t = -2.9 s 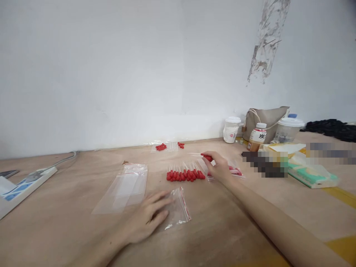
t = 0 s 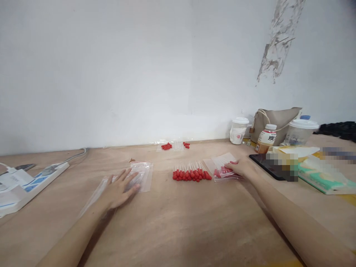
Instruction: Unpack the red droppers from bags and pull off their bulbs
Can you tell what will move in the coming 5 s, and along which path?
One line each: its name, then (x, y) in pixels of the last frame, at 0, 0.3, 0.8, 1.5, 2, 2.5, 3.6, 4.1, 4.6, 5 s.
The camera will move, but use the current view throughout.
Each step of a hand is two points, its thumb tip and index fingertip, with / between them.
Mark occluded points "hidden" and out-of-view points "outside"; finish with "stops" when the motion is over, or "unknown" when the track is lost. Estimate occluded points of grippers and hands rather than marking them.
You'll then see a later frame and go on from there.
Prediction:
clear zip bag: (226, 165) (218, 145) (167, 206) (174, 205) (176, 207) (174, 207) (169, 208) (176, 208) (172, 202) (172, 201)
left hand: (137, 184)/(137, 173) (146, 184)/(147, 175) (157, 195)/(162, 182) (179, 199)/(184, 188) (188, 197)/(191, 198) (184, 194)/(186, 196) (179, 191)/(180, 194) (169, 220)/(174, 196) (169, 213)/(172, 193) (169, 212)/(172, 192)
right hand: (225, 164)/(232, 167) (222, 152)/(222, 153) (176, 199)/(178, 186) (184, 196)/(194, 186) (186, 201)/(196, 190) (188, 193)/(189, 193) (192, 200)/(193, 204) (193, 200)/(187, 203) (189, 208)/(181, 196) (184, 210)/(184, 201)

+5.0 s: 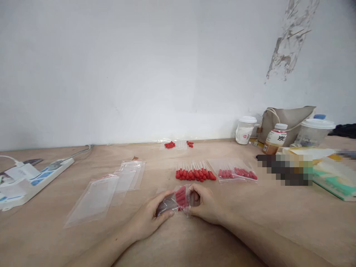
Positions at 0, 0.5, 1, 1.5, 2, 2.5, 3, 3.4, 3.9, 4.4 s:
bunch of red-bulb droppers: hidden (187, 207) (214, 176) (174, 166) (173, 174) stops
bunch of red-bulb droppers: hidden hidden (177, 196) (177, 196) (177, 196) (177, 196) (180, 201) (180, 201) (185, 202) (194, 192)
left hand: (171, 212)/(175, 191) (171, 213)/(177, 195) (169, 220)/(178, 197) (163, 169)/(163, 169) (173, 171)/(170, 168) (171, 197)/(176, 187) (173, 210)/(179, 191) (175, 215)/(181, 193) (175, 216)/(180, 192) unknown
right hand: (188, 211)/(187, 201) (194, 215)/(194, 208) (220, 175)/(221, 172) (170, 169)/(170, 166) (190, 168)/(191, 168) (192, 199)/(190, 199) (190, 208)/(192, 197) (185, 212)/(187, 200) (189, 213)/(191, 202) (199, 201)/(193, 189)

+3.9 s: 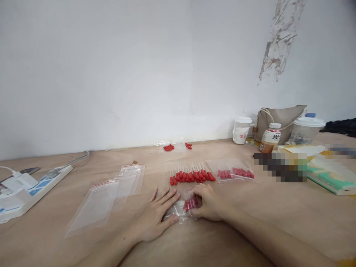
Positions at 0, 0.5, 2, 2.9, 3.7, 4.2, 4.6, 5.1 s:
clear zip bag: (178, 207) hidden (175, 207) (178, 205) (148, 192) (109, 197) stops
clear zip bag: (239, 168) (239, 168) (239, 168) (239, 168) (215, 190) (193, 210) (180, 216) (176, 216)
bunch of red-bulb droppers: (186, 205) (194, 193) (168, 177) stops
right hand: (190, 215)/(192, 204) (199, 202)/(194, 191) (189, 178)/(190, 177) (204, 201)/(196, 196) unknown

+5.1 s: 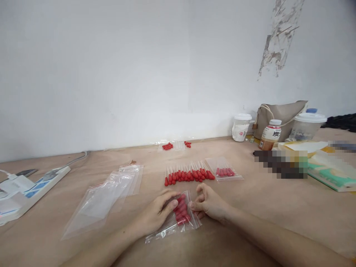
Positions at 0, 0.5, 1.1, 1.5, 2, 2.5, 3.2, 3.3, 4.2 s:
clear zip bag: (174, 217) (172, 222) (171, 223) (170, 223) (170, 221) (204, 240) (186, 213) (187, 212) (182, 209)
left hand: (177, 204)/(184, 196) (190, 207)/(194, 207) (185, 202)/(187, 206) (186, 200)/(188, 205) (184, 201)/(183, 206) (181, 205)/(179, 211) (173, 222)/(172, 214) (174, 224)/(172, 213) (167, 212)/(170, 205)
right hand: (187, 208)/(198, 193) (187, 208)/(198, 194) (193, 210)/(190, 207) (195, 208)/(194, 210) (194, 210)/(196, 212) (199, 195)/(205, 199) (195, 212)/(195, 201) stops

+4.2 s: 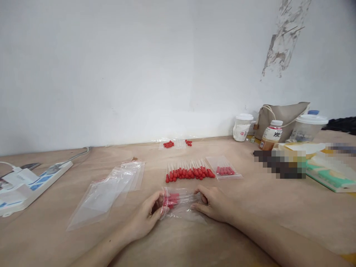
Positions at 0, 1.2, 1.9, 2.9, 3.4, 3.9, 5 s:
bunch of red-bulb droppers: (169, 205) (155, 167) (161, 176) (164, 175) stops
bunch of red-bulb droppers: hidden (178, 199) (178, 199) (177, 200) (150, 178) (155, 168) (157, 175)
left hand: (168, 207)/(171, 201) (148, 173)/(156, 171) (155, 186)/(162, 172) (174, 203)/(169, 203) (146, 180)/(147, 173) (151, 175)/(157, 171) (154, 170)/(155, 166)
right hand: (194, 207)/(196, 197) (196, 207)/(197, 196) (196, 207)/(196, 197) (196, 206)/(196, 195) (197, 206)/(195, 196) (196, 206)/(196, 197) (198, 201)/(195, 196)

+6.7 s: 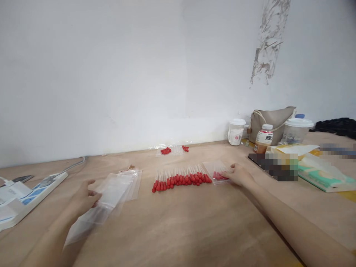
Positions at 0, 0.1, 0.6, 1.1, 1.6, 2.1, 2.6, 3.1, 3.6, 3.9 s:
clear zip bag: (96, 211) (98, 210) (106, 210) (102, 202) stops
clear zip bag: (218, 172) (218, 173) (227, 158) (187, 238) (186, 216) (183, 222) (181, 222) (181, 222) (179, 220) (181, 218)
left hand: (100, 188)/(98, 179) (100, 195)/(97, 185) (123, 178)/(118, 170) (186, 237)/(190, 202) (179, 217)/(184, 198) (196, 204)/(200, 203) (193, 201)/(196, 203) (193, 200)/(192, 204) (193, 199)/(194, 201) (195, 200)/(191, 204)
right hand: (221, 172)/(232, 167) (221, 174)/(229, 173) (237, 153)/(238, 156) (187, 213)/(187, 204) (196, 214)/(196, 198) (195, 209)/(204, 194) (198, 205)/(202, 195) (194, 205)/(199, 196) (196, 203)/(195, 189) (197, 201)/(196, 187)

